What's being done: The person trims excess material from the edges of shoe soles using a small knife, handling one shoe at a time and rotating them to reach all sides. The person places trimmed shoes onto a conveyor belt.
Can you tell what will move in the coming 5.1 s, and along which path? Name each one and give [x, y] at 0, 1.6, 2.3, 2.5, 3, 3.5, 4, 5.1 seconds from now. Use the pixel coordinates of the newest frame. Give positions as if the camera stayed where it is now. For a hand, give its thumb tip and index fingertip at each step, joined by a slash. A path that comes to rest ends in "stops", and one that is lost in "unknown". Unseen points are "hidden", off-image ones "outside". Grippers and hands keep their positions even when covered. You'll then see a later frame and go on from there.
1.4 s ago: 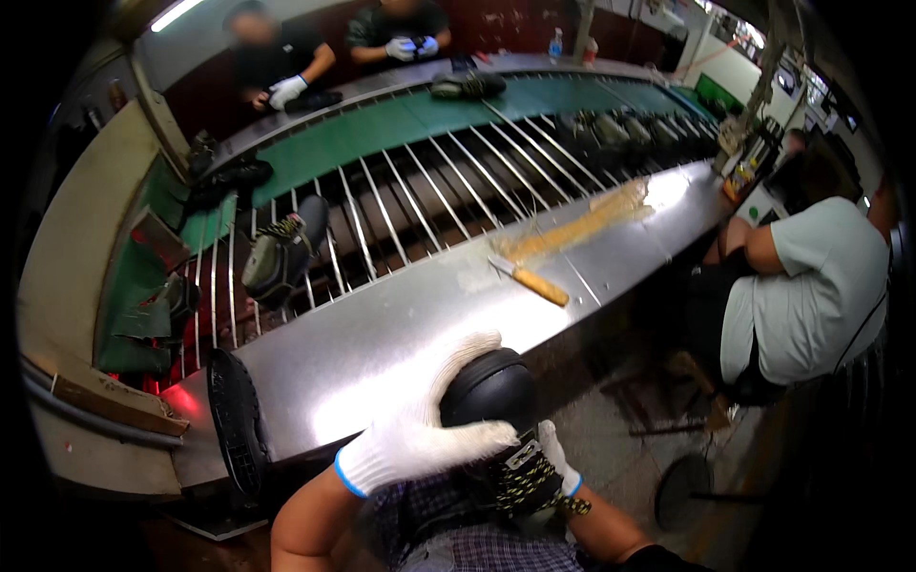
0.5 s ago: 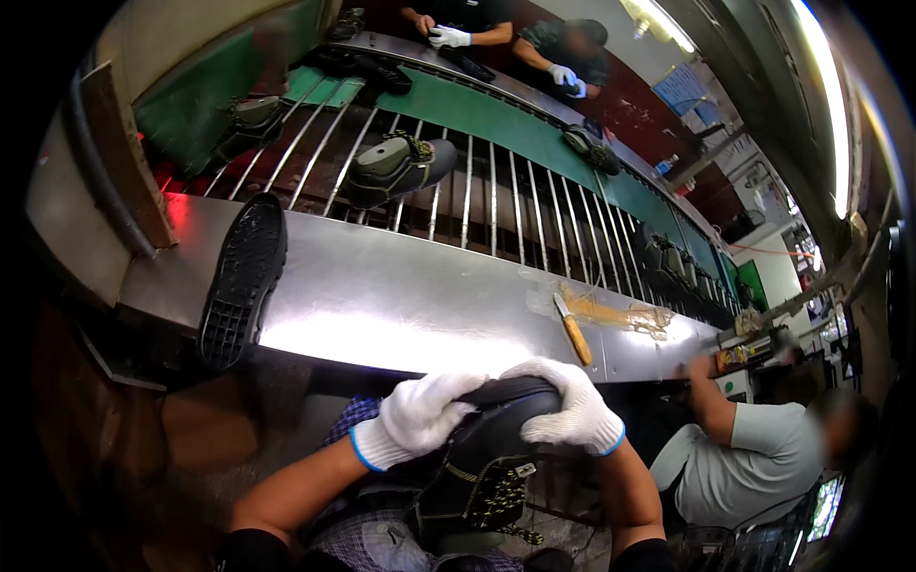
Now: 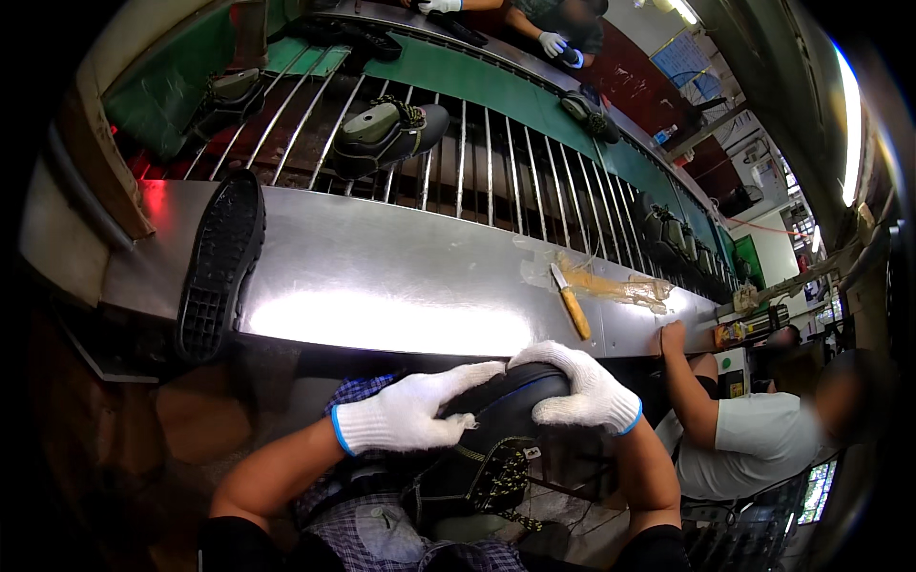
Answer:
black work shoe with yellow laces: [484, 450] [396, 430] [392, 421] [391, 425] [409, 386] [397, 311] [418, 349] [425, 415]
left hand: [471, 424]/[493, 370] [410, 308]/[412, 322] [368, 279]/[391, 298] [395, 292]/[395, 290] [422, 293]/[416, 264] [318, 310]/[344, 289] [402, 277]/[424, 291] [421, 494]/[409, 443]
right hand: [528, 424]/[514, 363] [433, 359]/[430, 340] [421, 452]/[440, 380] [401, 386]/[448, 302] [374, 382]/[396, 267] [399, 401]/[436, 216] [437, 464]/[435, 425] [428, 480]/[441, 426]

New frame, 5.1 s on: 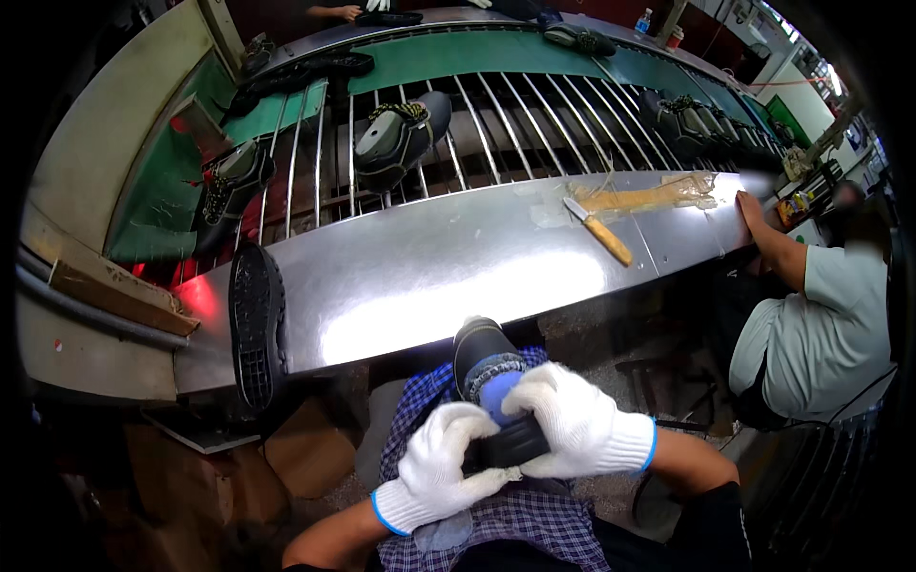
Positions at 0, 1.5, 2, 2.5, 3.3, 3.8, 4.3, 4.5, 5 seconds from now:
black work shoe with yellow laces: [498, 398] [508, 388] [414, 261] [406, 262] [404, 244] [404, 246] [414, 245] [394, 248] [389, 255]
small knife with wooden handle: [598, 232] [598, 232] [589, 217] [579, 203] [394, 331] [420, 231] [444, 244] [457, 227] [389, 303]
left hand: [514, 473]/[491, 428] [460, 419]/[447, 348] [309, 213]/[354, 217] [414, 342]/[349, 308] [397, 303]/[336, 252] [405, 291]/[363, 211] [407, 295]/[385, 224] [381, 282]/[355, 216] [391, 324]/[311, 267]
right hand: [518, 459]/[513, 405] [510, 446]/[530, 355] [498, 247]/[490, 219] [586, 215]/[587, 198] [407, 347]/[416, 323] [412, 247]/[432, 244] [440, 262]/[465, 250] [451, 249]/[479, 232] [385, 321]/[413, 301]

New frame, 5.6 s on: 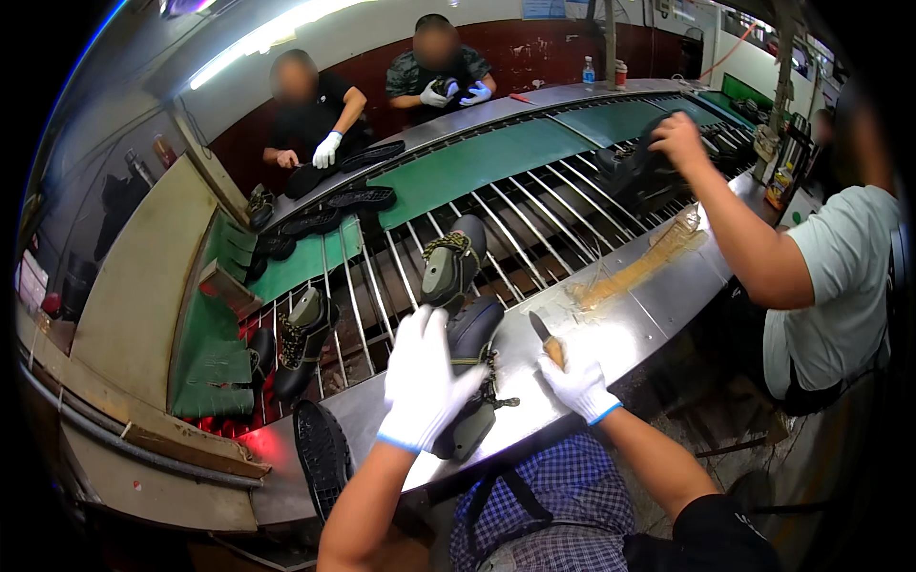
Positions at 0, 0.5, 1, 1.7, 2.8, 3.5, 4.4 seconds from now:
black work shoe with yellow laces: [469, 372] [436, 389] [453, 414] [452, 416] [439, 418] [446, 410] [439, 408]
small knife with wooden handle: [550, 343] [547, 340] [513, 401] [429, 455] [488, 422] [509, 404] [465, 426]
left hand: [475, 371]/[438, 312] [443, 430]/[396, 356] [440, 436]/[414, 382] [431, 436]/[421, 396] [453, 430]/[431, 394] [468, 430]/[435, 357] [469, 415]/[442, 356]
right hand: [540, 359]/[551, 342] [538, 355]/[541, 342] [514, 422]/[519, 398] [430, 473]/[451, 454] [488, 439]/[508, 424] [508, 419]/[526, 410] [464, 439]/[485, 427]

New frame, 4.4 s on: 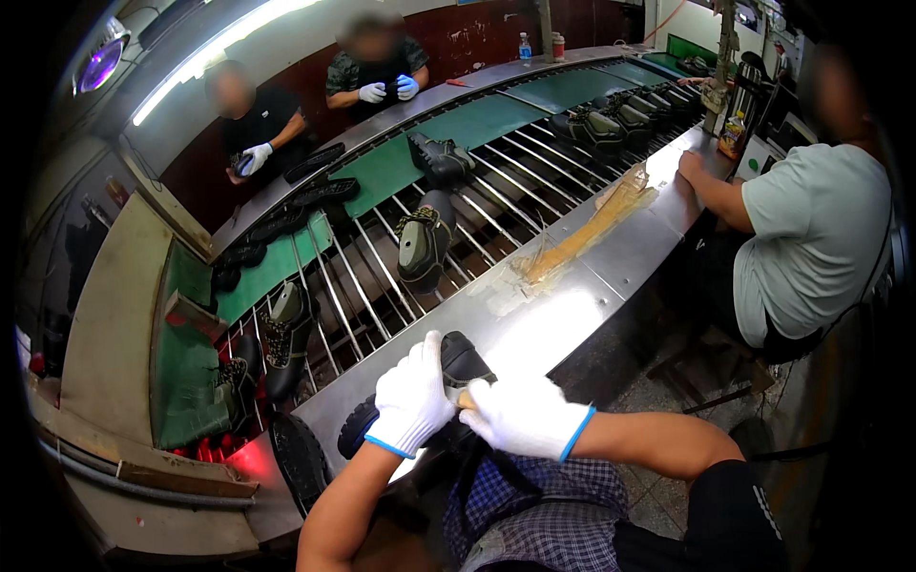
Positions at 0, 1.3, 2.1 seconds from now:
black work shoe with yellow laces: [437, 386] [427, 404] [404, 384]
small knife with wooden handle: [465, 399] [542, 351] [546, 329]
left hand: [468, 388]/[431, 332] [480, 439]/[486, 368] [441, 438]/[378, 383]
right hand: [467, 413]/[486, 398] [547, 367]/[560, 353] [443, 330]/[419, 321]

